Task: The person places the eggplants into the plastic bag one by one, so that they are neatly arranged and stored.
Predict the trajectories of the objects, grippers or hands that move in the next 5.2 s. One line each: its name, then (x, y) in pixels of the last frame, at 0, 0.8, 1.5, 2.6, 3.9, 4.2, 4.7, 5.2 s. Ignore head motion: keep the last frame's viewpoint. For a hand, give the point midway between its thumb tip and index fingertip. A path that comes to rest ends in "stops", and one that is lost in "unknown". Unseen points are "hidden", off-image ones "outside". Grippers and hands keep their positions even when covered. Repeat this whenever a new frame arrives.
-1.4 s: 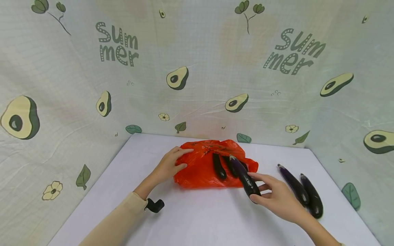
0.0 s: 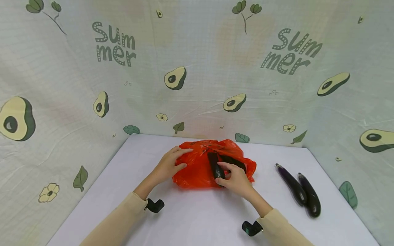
dark purple eggplant: (216, 168) (208, 167) (209, 166) (208, 165) (203, 167) stops
right hand: (218, 174) (210, 173) (212, 172) (211, 169) (292, 178) (299, 182) (296, 188) (294, 191)

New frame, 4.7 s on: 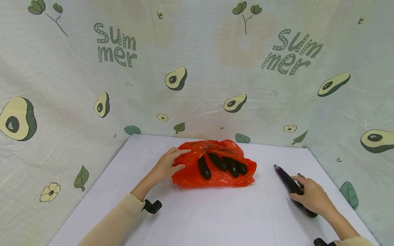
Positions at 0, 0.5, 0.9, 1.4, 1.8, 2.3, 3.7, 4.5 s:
dark purple eggplant: (289, 184) (289, 185) (289, 184) (284, 182) (281, 177) (273, 176) (230, 177) (208, 172)
right hand: (297, 189) (295, 191) (295, 191) (291, 189) (289, 184) (281, 184) (235, 185) (212, 176)

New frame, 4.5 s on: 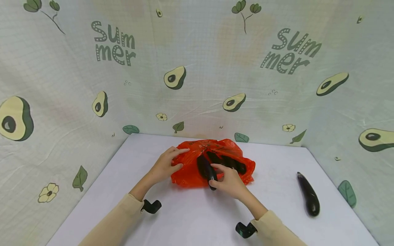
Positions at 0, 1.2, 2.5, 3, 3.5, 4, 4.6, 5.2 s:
dark purple eggplant: (207, 172) (204, 171) stops
dark purple eggplant: (309, 194) (309, 194) (309, 194) (309, 194) (309, 194) (309, 194) (309, 194) (318, 192)
right hand: (211, 176) (206, 176) (202, 171) (207, 171) (243, 173) (291, 181) (315, 195) (315, 199)

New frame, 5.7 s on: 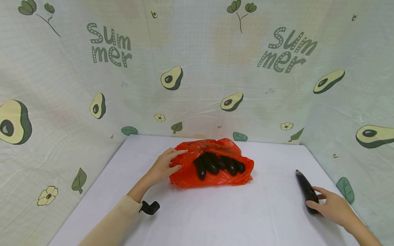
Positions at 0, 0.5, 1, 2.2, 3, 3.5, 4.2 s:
dark purple eggplant: (308, 192) (309, 192) (306, 188) (272, 178) (243, 177) (224, 177) (207, 171)
right hand: (315, 201) (315, 201) (313, 197) (278, 185) (247, 185) (228, 185) (208, 175)

